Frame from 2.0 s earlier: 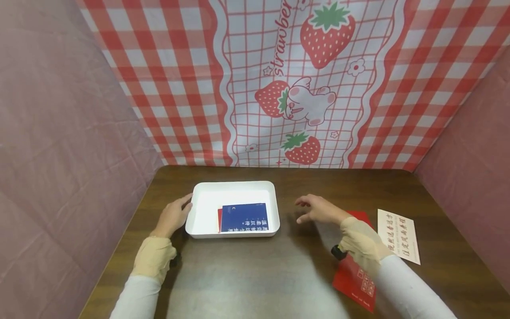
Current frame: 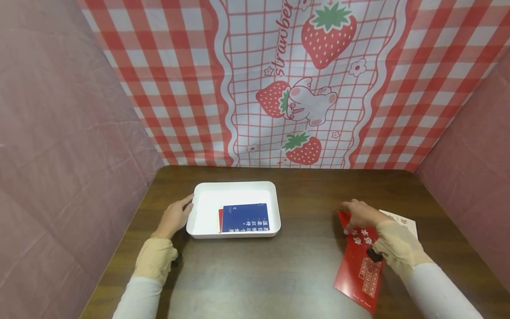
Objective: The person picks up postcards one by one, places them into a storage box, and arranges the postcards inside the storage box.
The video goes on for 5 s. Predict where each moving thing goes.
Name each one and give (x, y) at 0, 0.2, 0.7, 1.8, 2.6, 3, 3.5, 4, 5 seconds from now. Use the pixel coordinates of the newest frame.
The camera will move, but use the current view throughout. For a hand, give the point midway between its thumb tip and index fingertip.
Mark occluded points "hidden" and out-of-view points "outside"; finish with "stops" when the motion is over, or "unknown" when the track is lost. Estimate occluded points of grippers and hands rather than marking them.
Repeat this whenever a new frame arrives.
red postcard with large white characters: (359, 234) (359, 234) (361, 233) (369, 237) (373, 241) (374, 244) (368, 243) (360, 243) (352, 234)
right hand: (345, 219) (348, 221) (348, 222) (351, 222) (355, 216) (355, 215) (354, 215) (353, 213) (353, 205)

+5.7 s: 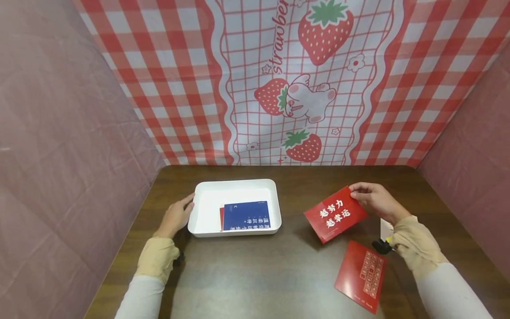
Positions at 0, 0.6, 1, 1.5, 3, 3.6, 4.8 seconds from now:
red postcard with large white characters: (335, 214) (324, 205) (316, 200) (305, 194) (263, 206) (253, 215) (247, 219)
right hand: (352, 192) (347, 187) (340, 185) (331, 181) (287, 192) (275, 202) (297, 198)

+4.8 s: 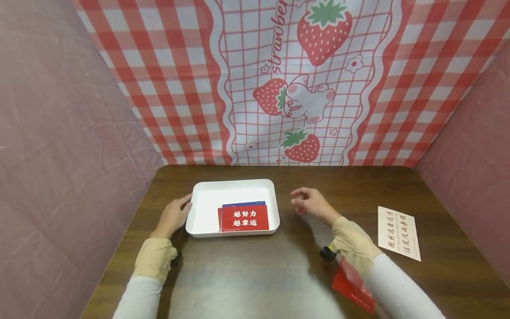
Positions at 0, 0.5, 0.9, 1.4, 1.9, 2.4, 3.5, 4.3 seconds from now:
red postcard with character grid: (352, 284) (352, 284) (352, 284) (352, 284) (352, 284) (352, 284) (364, 279) (358, 276)
right hand: (295, 198) (303, 195) (309, 198) (319, 208) (330, 225) (338, 241) (351, 258) (353, 250)

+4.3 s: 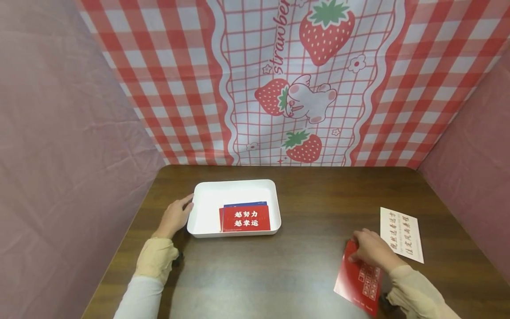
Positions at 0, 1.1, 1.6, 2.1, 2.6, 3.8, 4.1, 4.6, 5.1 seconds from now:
red postcard with character grid: (359, 278) (358, 276) (355, 270) (349, 264) (339, 252) (315, 216) (311, 211) (301, 203) (291, 201)
right hand: (355, 251) (358, 241) (357, 236) (355, 232) (354, 225) (343, 201) (340, 198) (330, 192) (318, 189)

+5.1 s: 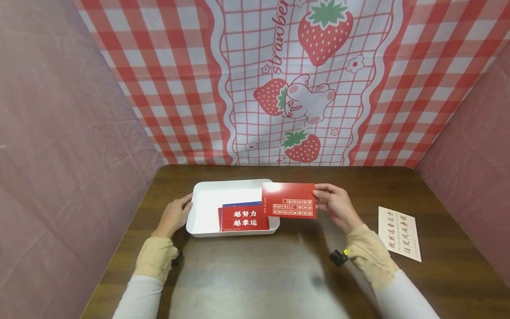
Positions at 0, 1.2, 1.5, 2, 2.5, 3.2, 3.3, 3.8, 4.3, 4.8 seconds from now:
red postcard with character grid: (289, 200) (261, 205) (254, 208) (248, 215) (244, 219) stops
right hand: (317, 189) (285, 193) (278, 196) (275, 200) (280, 198) (293, 196) (294, 196) (310, 191) (328, 191) (351, 198)

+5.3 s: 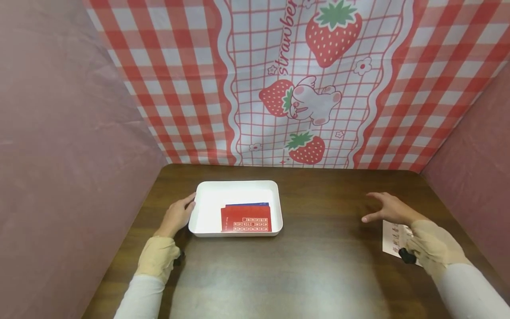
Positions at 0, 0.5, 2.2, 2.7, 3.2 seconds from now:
cream postcard with red calligraphy: (397, 239) (397, 239) (407, 241) (409, 243) (410, 247)
right hand: (367, 207) (379, 213) (395, 223) (402, 222) (405, 220)

